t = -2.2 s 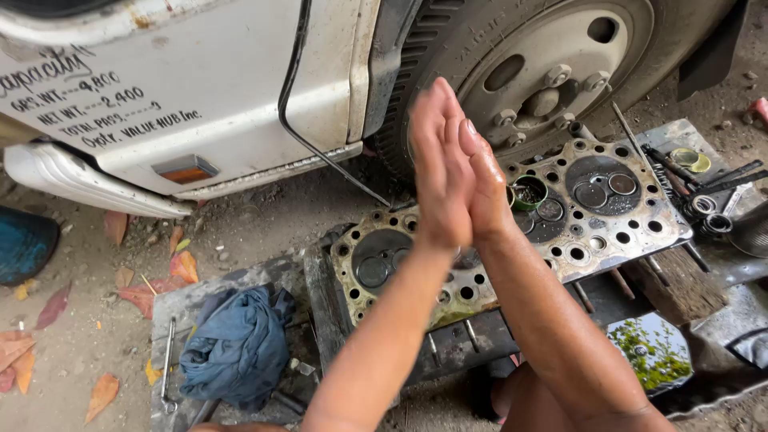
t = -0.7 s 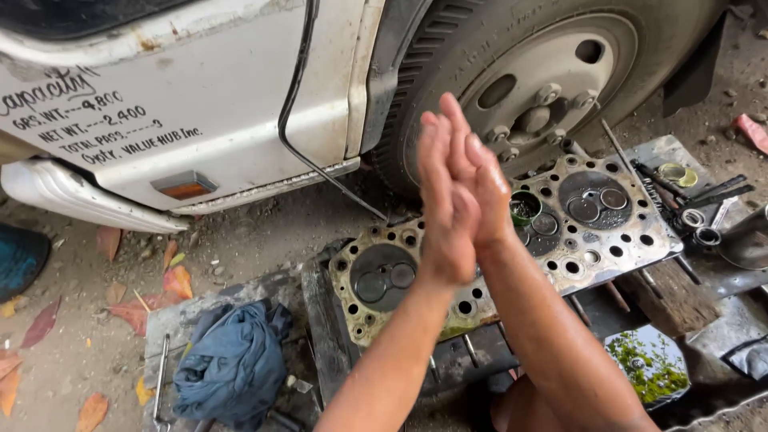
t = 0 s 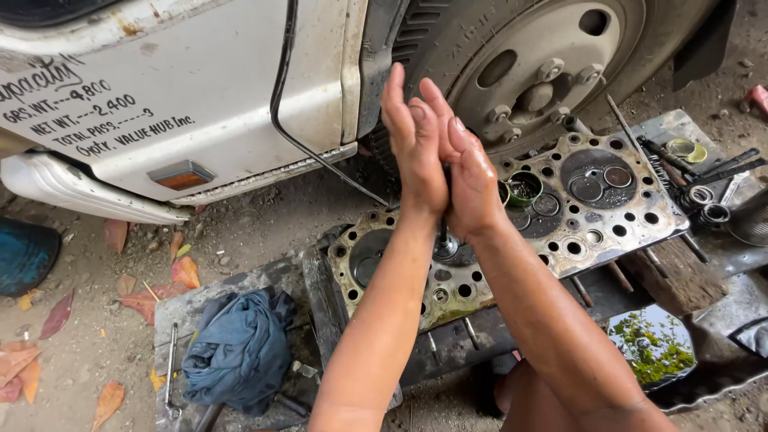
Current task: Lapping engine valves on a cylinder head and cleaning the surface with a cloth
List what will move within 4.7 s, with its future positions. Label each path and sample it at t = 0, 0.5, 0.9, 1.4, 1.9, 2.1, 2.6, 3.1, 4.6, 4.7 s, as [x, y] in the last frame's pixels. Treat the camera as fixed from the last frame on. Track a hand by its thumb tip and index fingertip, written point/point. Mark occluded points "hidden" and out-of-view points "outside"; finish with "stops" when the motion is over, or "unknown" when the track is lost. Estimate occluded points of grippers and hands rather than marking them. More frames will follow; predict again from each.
steel engine valve with black lapping stick: [446, 246] [446, 243] [445, 241] [446, 242] [446, 243] [444, 247] [438, 259] hidden hidden hidden
right hand: [454, 125]/[426, 88] [475, 114]/[447, 76] [450, 127]/[427, 86] [469, 119]/[440, 81] [454, 127]/[430, 88] [457, 128]/[430, 88] [470, 114]/[440, 74] [462, 105]/[433, 69] [471, 113]/[437, 70] [472, 110]/[441, 68]

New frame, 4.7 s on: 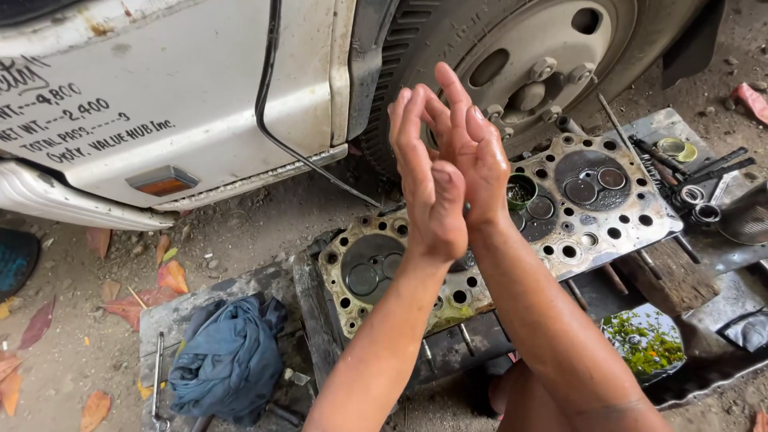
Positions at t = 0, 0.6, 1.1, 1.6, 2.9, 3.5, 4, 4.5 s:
left hand: [483, 198]/[458, 116] [476, 163]/[449, 81] [486, 212]/[459, 123] [462, 145]/[435, 62] [419, 129]/[398, 80] [370, 159]/[375, 102] [444, 178]/[423, 107] [443, 181]/[405, 111]
right hand: [473, 113]/[437, 69] [455, 113]/[422, 84] [467, 111]/[439, 73] [450, 115]/[414, 86] [463, 126]/[429, 88] [478, 105]/[448, 64] [446, 126]/[427, 89] [464, 134]/[429, 103]

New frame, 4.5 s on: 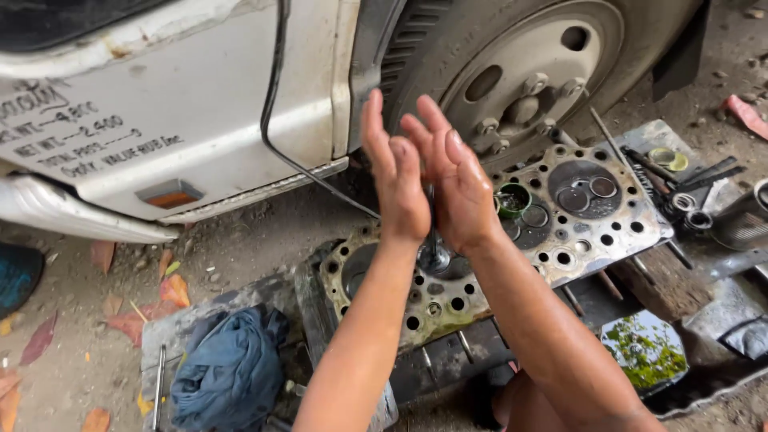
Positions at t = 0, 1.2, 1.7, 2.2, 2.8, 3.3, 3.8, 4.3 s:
left hand: [432, 179]/[394, 113] [420, 233]/[413, 234] [418, 231]/[409, 237] [424, 250]/[429, 250] [437, 250]/[438, 244] [421, 236]/[413, 238] [399, 228]/[393, 233] [420, 235]/[424, 234]
right hand: [453, 134]/[420, 105] [514, 101]/[514, 60] [542, 101]/[546, 58] [551, 98]/[561, 56] [546, 106]/[554, 66] [553, 106]/[562, 63] [565, 97]/[576, 57] [544, 106]/[552, 66]

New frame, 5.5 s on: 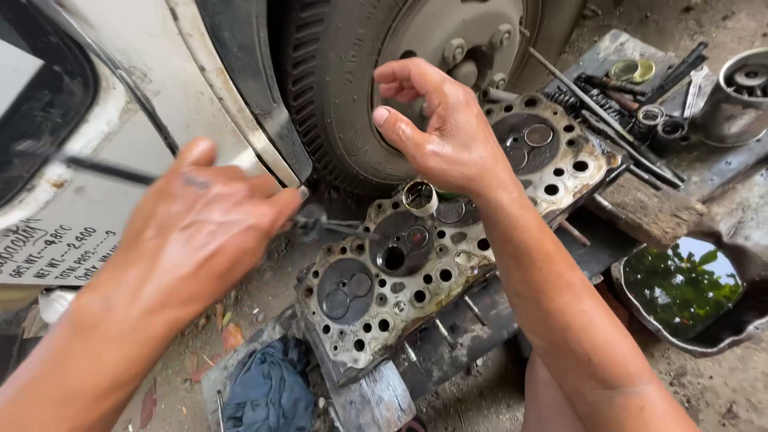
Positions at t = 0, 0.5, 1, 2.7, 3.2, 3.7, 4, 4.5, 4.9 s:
steel engine valve with black lapping stick: [310, 223] [294, 312] [337, 326] [336, 357] [331, 358] [333, 354] [331, 356] [316, 364] [305, 370]
dirty yellow-green sponge: hidden hidden hidden hidden hidden hidden [721, 275] [692, 192] [386, 250]
left hand: [248, 220]/[252, 221] [288, 343]/[292, 342] [340, 357]/[347, 351] [334, 376]/[348, 358] [331, 378]/[346, 364] [333, 374]/[350, 362] [332, 381]/[341, 376] [318, 396]/[328, 388] [307, 400]/[323, 392]
right hand: [385, 119]/[379, 83] [439, 100]/[417, 40] outside unknown

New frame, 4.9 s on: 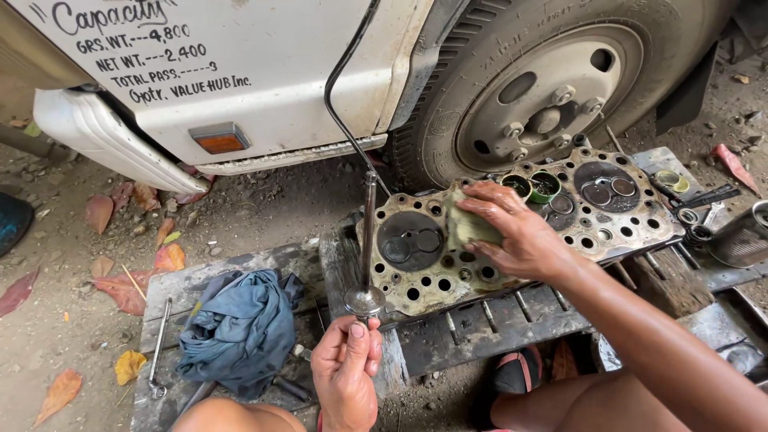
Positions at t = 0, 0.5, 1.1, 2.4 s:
steel engine valve with black lapping stick: [365, 299] [358, 301] [342, 311] [326, 312]
dirty yellow-green sponge: [472, 220] [467, 224] [492, 212] [476, 195]
left hand: [360, 328]/[376, 326] [353, 330]/[363, 328] [340, 342]/[348, 334] [326, 344]/[338, 346]
right hand: [471, 247]/[460, 204] [481, 245]/[482, 234] [502, 211]/[492, 223] [482, 210]/[474, 200]

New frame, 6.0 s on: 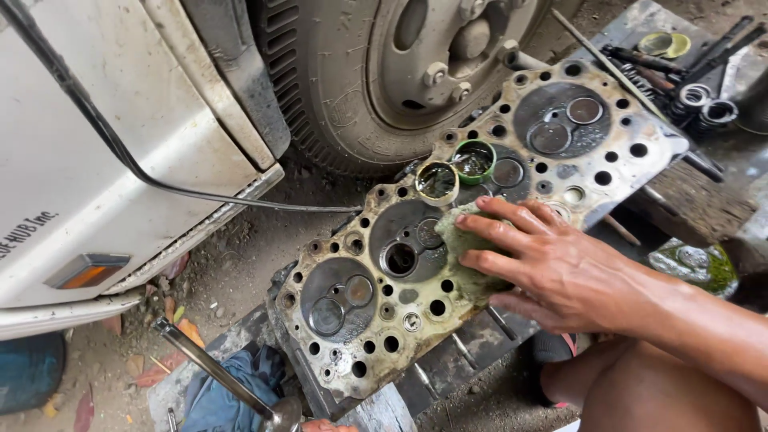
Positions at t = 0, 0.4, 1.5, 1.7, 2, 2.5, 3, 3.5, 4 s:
steel engine valve with black lapping stick: hidden [266, 413] [275, 406] [301, 386] [312, 376] [278, 384] [287, 379] [281, 385] [242, 404]
dirty yellow-green sponge: [473, 250] [492, 246] [313, 365] [318, 367] [328, 380] [333, 380] [339, 375] [327, 395] [364, 303]
right hand: [496, 301]/[468, 256] [423, 357]/[415, 286] [311, 409]/[269, 330] [324, 414]/[282, 359] [337, 412]/[307, 379] [335, 414]/[304, 370] [348, 405]/[306, 368] [344, 423]/[302, 389] [376, 321]/[355, 289]

